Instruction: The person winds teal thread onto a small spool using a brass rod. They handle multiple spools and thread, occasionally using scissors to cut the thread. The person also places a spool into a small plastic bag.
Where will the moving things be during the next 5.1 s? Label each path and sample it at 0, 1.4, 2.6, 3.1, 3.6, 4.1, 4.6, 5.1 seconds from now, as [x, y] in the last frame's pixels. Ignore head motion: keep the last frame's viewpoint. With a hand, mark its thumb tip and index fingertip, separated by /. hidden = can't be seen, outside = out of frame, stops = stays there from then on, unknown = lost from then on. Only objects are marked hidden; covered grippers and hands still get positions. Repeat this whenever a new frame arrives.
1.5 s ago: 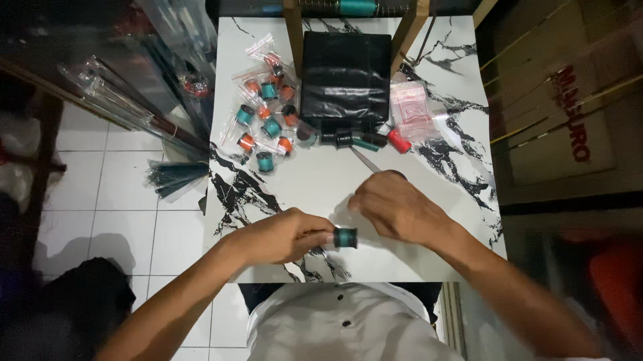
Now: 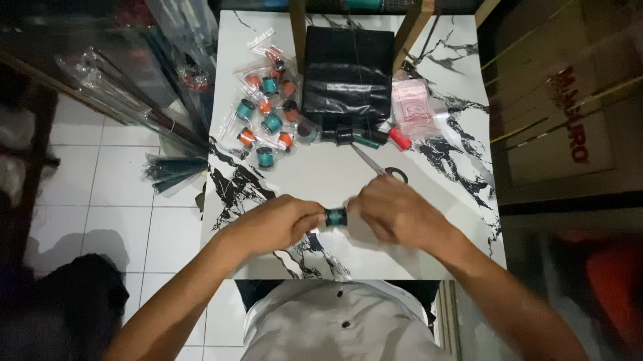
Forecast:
small black spool of teal thread on a brass rod: [336, 217] [337, 231] [320, 204] [334, 235] [322, 203] [318, 200] [334, 202] [345, 248]
left hand: [317, 217]/[323, 219] [317, 229]/[327, 234] [299, 208]/[311, 210] [312, 237]/[326, 239] [307, 212]/[319, 211] [303, 212]/[315, 209] [318, 214]/[331, 211] [323, 255]/[339, 256]
right hand: [357, 212]/[357, 219] [354, 250]/[352, 255] [342, 232]/[338, 237] [348, 224]/[331, 222] [343, 219]/[333, 223] [334, 236]/[335, 235] [346, 232]/[345, 234] [353, 238]/[344, 238]

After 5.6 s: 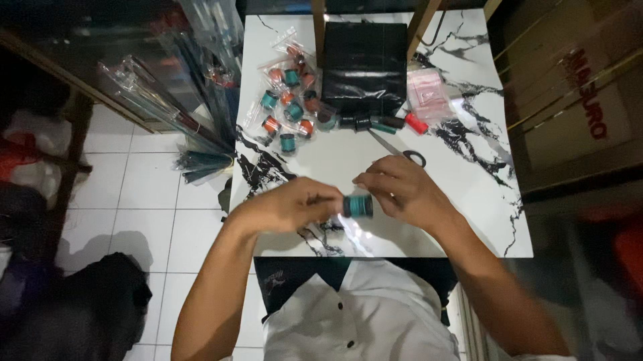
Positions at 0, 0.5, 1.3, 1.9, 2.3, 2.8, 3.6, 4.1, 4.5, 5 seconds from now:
small black spool of teal thread on a brass rod: [358, 207] [341, 193] [356, 196] [359, 196] [355, 194] [350, 191] [366, 182] [365, 179] [371, 187] [366, 175]
left hand: [335, 206]/[349, 209] [322, 192]/[332, 205] [335, 195]/[348, 205] [339, 194]/[352, 205] [337, 190]/[347, 201] [334, 191]/[332, 206] [348, 181]/[358, 190] [348, 177]/[355, 191] [356, 182]/[367, 193] [349, 175]/[359, 185]
right hand: [366, 182]/[358, 182] [360, 183]/[354, 187] [380, 194]/[369, 195] [379, 162]/[371, 160] [369, 194]/[359, 197] [374, 205]/[363, 206] [370, 181]/[367, 180] [378, 189]/[378, 195] [399, 158]/[385, 157] [388, 188]/[367, 186]

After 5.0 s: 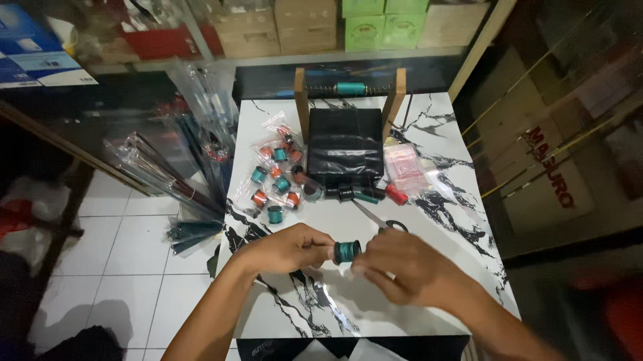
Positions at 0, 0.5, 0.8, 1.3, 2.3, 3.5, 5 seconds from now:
small black spool of teal thread on a brass rod: [347, 252] [338, 239] [357, 273] [351, 262] [335, 260] [343, 267] [338, 240]
left hand: [330, 252]/[340, 262] [328, 242]/[326, 257] [347, 272]/[330, 285] [342, 262]/[336, 278] [315, 261]/[329, 260] [325, 267]/[336, 272] [324, 252]/[334, 252]
right hand: [364, 270]/[344, 268] [348, 277]/[344, 276] [367, 245]/[358, 239] [374, 232]/[365, 232] [353, 279]/[355, 281] [354, 261]/[350, 266] [345, 271]/[336, 271]

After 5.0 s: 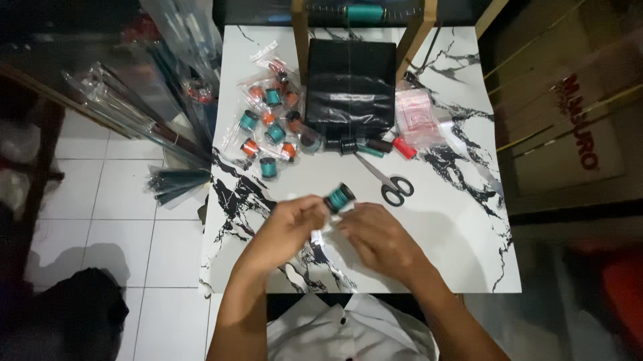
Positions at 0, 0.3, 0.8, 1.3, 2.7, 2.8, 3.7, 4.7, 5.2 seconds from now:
small black spool of teal thread on a brass rod: [339, 199] [351, 233] [332, 205] [332, 204] [360, 239] [358, 244] [329, 206] [321, 192] [323, 192]
left hand: [322, 212]/[334, 211] [331, 237]/[340, 243] [314, 212]/[327, 213] [316, 212]/[326, 213] [341, 242]/[349, 246] [341, 246]/[347, 250] [313, 214]/[323, 213] [309, 205]/[316, 203] [310, 203]/[319, 204]
right hand: [345, 233]/[336, 233] [363, 218]/[356, 217] [361, 226]/[355, 225] [353, 237]/[345, 235] [357, 200]/[348, 197] [353, 196]/[346, 198] [333, 245]/[328, 246] [379, 231]/[374, 229] [376, 227]/[376, 225]

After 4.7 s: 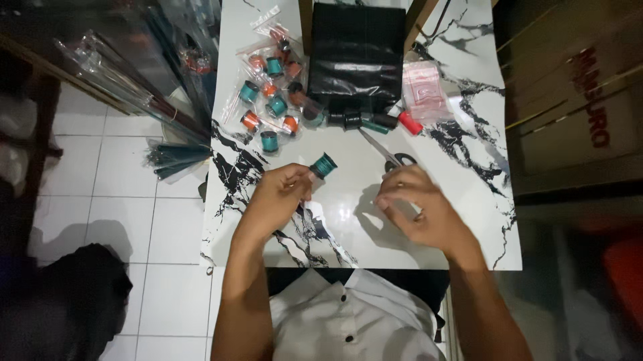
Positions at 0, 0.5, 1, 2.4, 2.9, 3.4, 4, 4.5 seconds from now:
small black spool of teal thread on a brass rod: [323, 166] [325, 166] [317, 156] [316, 151] [341, 161] [324, 151] [350, 198] [324, 173]
left hand: [311, 179]/[318, 178] [312, 176]/[321, 178] [300, 177]/[310, 172] [302, 174]/[302, 160] [330, 181]/[328, 169] [313, 171]/[314, 161] [334, 211]/[330, 193] [310, 188]/[315, 184]
right hand: [382, 206]/[377, 204] [379, 203]/[379, 201] [366, 209]/[376, 216] [370, 196]/[371, 193] [338, 190]/[347, 156] [341, 189]/[334, 187] [377, 148]/[367, 148] [402, 199]/[395, 209]

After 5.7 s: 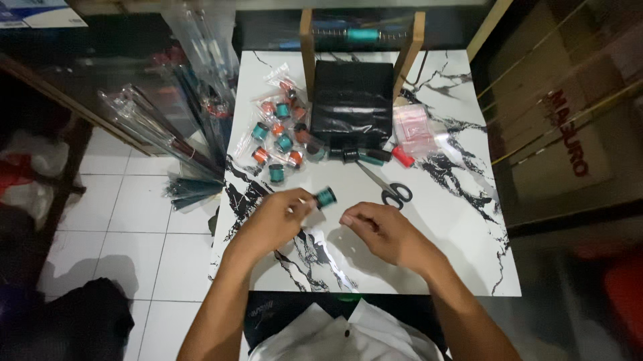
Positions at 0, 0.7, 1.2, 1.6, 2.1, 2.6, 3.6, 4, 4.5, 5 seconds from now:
small black spool of teal thread on a brass rod: [325, 199] [349, 250] [344, 252] [335, 228] [344, 228] [345, 225] [343, 221] [333, 213] [364, 246] [365, 275]
left hand: [306, 205]/[317, 203] [334, 248]/[335, 258] [331, 251]/[333, 259] [321, 229]/[328, 233] [323, 228]/[336, 227] [324, 225]/[337, 224] [321, 222]/[335, 220] [317, 214]/[328, 215] [345, 253]/[358, 254] [344, 271]/[354, 276]
right hand: [347, 217]/[340, 222] [365, 228]/[356, 225] [362, 224]/[353, 224] [359, 235]/[349, 233] [363, 224]/[350, 223] [368, 214]/[354, 212] [368, 217]/[353, 218] [341, 247]/[340, 251] [380, 244]/[375, 256] [374, 233]/[371, 236]

